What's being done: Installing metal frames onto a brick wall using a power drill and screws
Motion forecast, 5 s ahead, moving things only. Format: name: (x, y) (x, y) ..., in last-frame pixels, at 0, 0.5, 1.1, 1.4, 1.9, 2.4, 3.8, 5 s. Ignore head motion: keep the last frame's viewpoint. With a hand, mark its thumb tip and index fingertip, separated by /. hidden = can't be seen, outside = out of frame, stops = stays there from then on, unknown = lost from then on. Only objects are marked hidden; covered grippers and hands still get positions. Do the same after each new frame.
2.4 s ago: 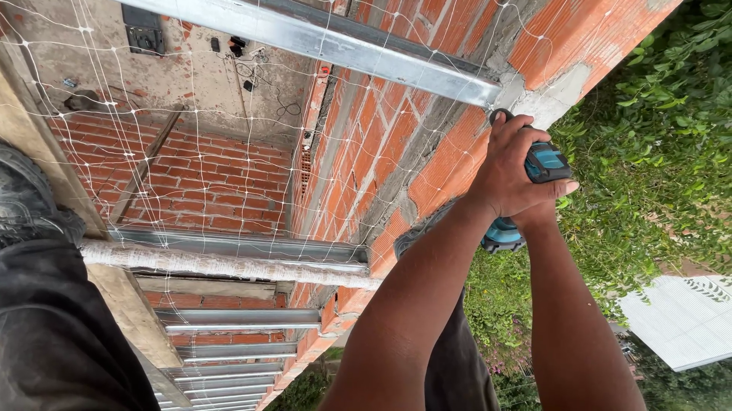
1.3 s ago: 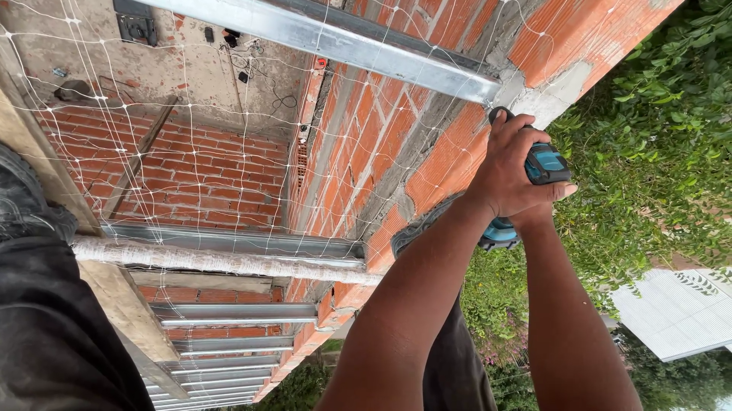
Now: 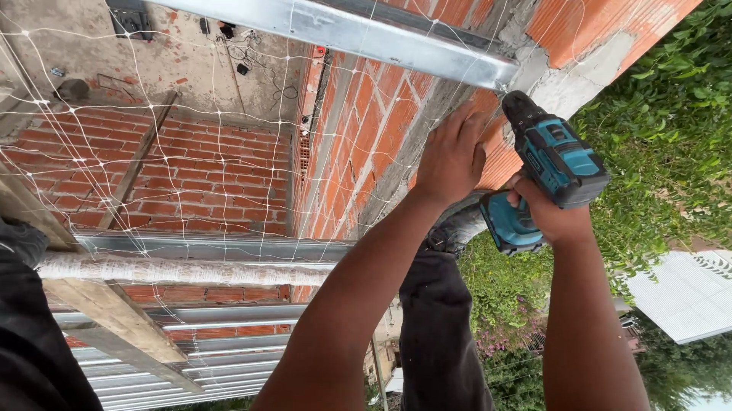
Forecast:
teal and black cordless drill: (549, 160) (551, 159) (587, 190) (582, 197) (570, 198) (565, 204) (554, 166) (549, 158)
left hand: (480, 144)/(484, 113) (481, 117)/(467, 126) (471, 131)/(479, 104) (489, 128)/(505, 92) (491, 125)/(486, 85) (494, 99)/(492, 100) (497, 100)/(486, 129) (489, 100)/(490, 103)
right hand: (518, 177)/(512, 189) (528, 181)/(521, 202) (552, 209)/(547, 213) (538, 217)/(535, 223) (530, 214)/(525, 212) (525, 217)/(522, 217) (522, 185)/(519, 198) (526, 185)/(543, 171)

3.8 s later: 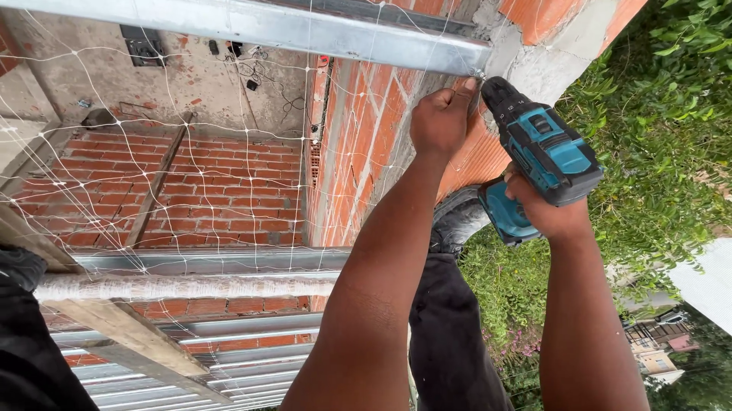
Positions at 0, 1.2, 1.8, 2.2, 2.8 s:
teal and black cordless drill: (542, 151) (537, 143) (540, 143) (536, 139) (534, 138)
left hand: (471, 84)/(464, 117) (463, 85)/(467, 89) (463, 84)/(466, 92) (461, 82)/(465, 89) (457, 92)/(454, 90)
right hand: (509, 175)/(507, 188) (515, 174)/(532, 158) (512, 169)/(522, 153) stops

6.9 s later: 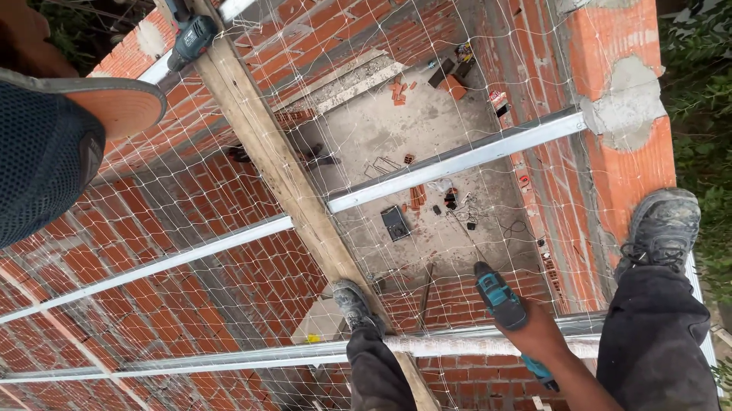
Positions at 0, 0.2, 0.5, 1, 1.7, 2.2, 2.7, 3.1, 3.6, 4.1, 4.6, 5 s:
teal and black cordless drill: (502, 300) (499, 300) (504, 307) (520, 318) (527, 319) (525, 318) (527, 316) (532, 317) stops
white string netting: (383, 228) (383, 228) (383, 228) (427, 200) (424, 208) (422, 193) (420, 181) (428, 167) (436, 168) (432, 166) stops
small silver screw: hidden hidden hidden hidden hidden hidden (419, 167) (431, 140) (443, 142) (436, 142) (433, 136) (437, 149)
right hand: (496, 321)/(497, 314) (494, 321)/(498, 317) (501, 329)/(502, 311) (511, 336)/(512, 322) (520, 340)/(524, 324) (519, 339)/(525, 322) (519, 337)/(524, 320) (524, 336)/(526, 324) (528, 339)/(535, 320) (529, 340)/(536, 320) (525, 337)/(530, 323) (526, 337)/(529, 327)

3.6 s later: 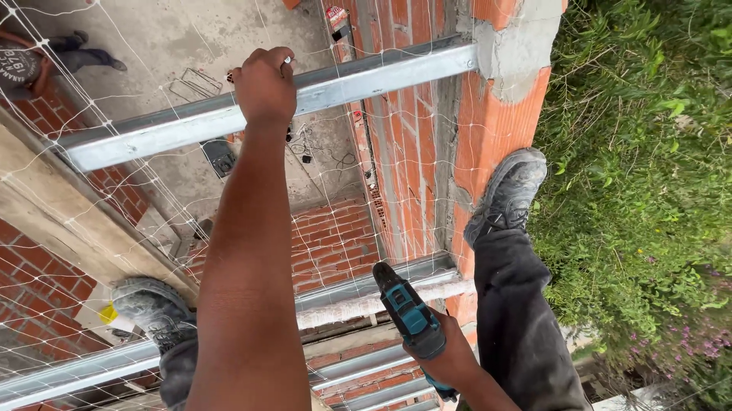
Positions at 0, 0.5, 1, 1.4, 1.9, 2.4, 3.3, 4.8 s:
white string netting: (280, 108) (274, 105) (265, 101) (267, 108) (260, 100) (259, 102) (278, 143) (132, 197)
small silver screw: (287, 60) (275, 59) (272, 47) (278, 72) hidden hidden hidden hidden
left hand: (284, 67)/(292, 58) (276, 62)/(283, 58) (274, 48)/(279, 46) (277, 77)/(283, 69) (294, 84)/(288, 84) (290, 95)/(291, 91) (316, 129)/(314, 126) (161, 164)/(164, 168)
right hand: (404, 342)/(407, 313) (405, 342)/(409, 311) (401, 341)/(403, 319) (402, 340)/(403, 326) (405, 332)/(410, 310) (400, 328)/(405, 300) (410, 343)/(415, 313) (397, 333)/(416, 311)

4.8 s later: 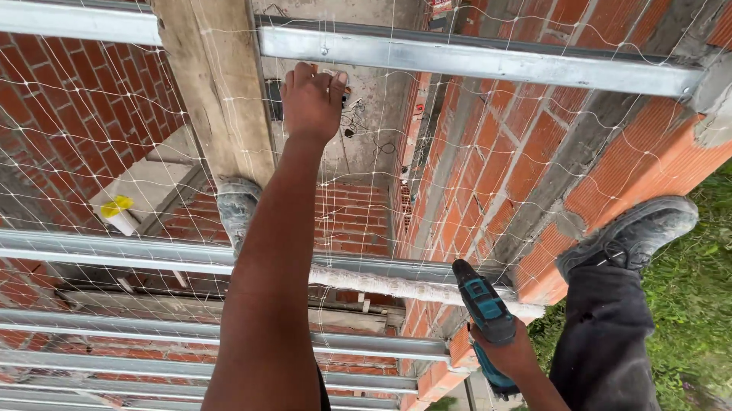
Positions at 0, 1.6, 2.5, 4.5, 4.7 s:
teal and black cordless drill: (485, 305) (469, 304) (466, 305) hidden (482, 294)
white string netting: (326, 97) (316, 86) (355, 102) (356, 92) (359, 96)
left hand: (341, 77)/(331, 83) (303, 76)/(305, 24) (308, 71)/outside (309, 87)/(272, 27) (313, 88)/(272, 24)
right hand: (474, 330)/(494, 316) (457, 327)/(464, 314) (455, 328)/(464, 315) unknown

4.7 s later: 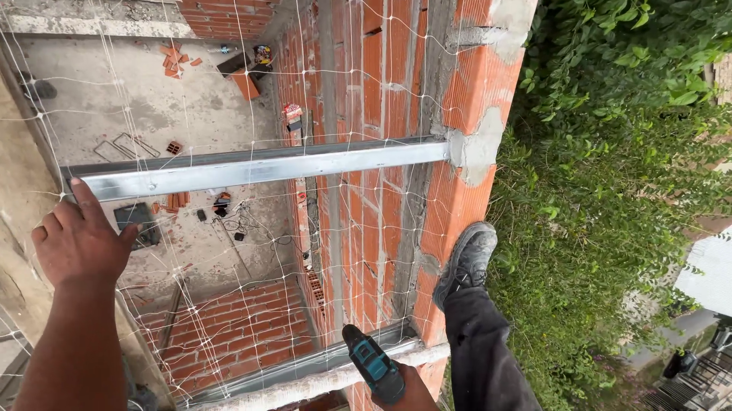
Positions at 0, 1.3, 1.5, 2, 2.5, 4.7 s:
teal and black cordless drill: (374, 365) (387, 358) (389, 355) (382, 358) (384, 360) (374, 351)
white string netting: (194, 223) (199, 222) (174, 229) (148, 231) (136, 232) (135, 235)
left hand: (139, 229)/(75, 184) (143, 229)/(139, 241) (148, 224)/(143, 240) (122, 226)/(116, 241) (120, 225)/(123, 246) (127, 233)/(119, 252)
right hand: (371, 395)/(373, 369) (382, 383)/(381, 360) (382, 383)/(390, 359) (378, 387)/(383, 370) (381, 389)/(394, 367) (371, 380)/(392, 357)

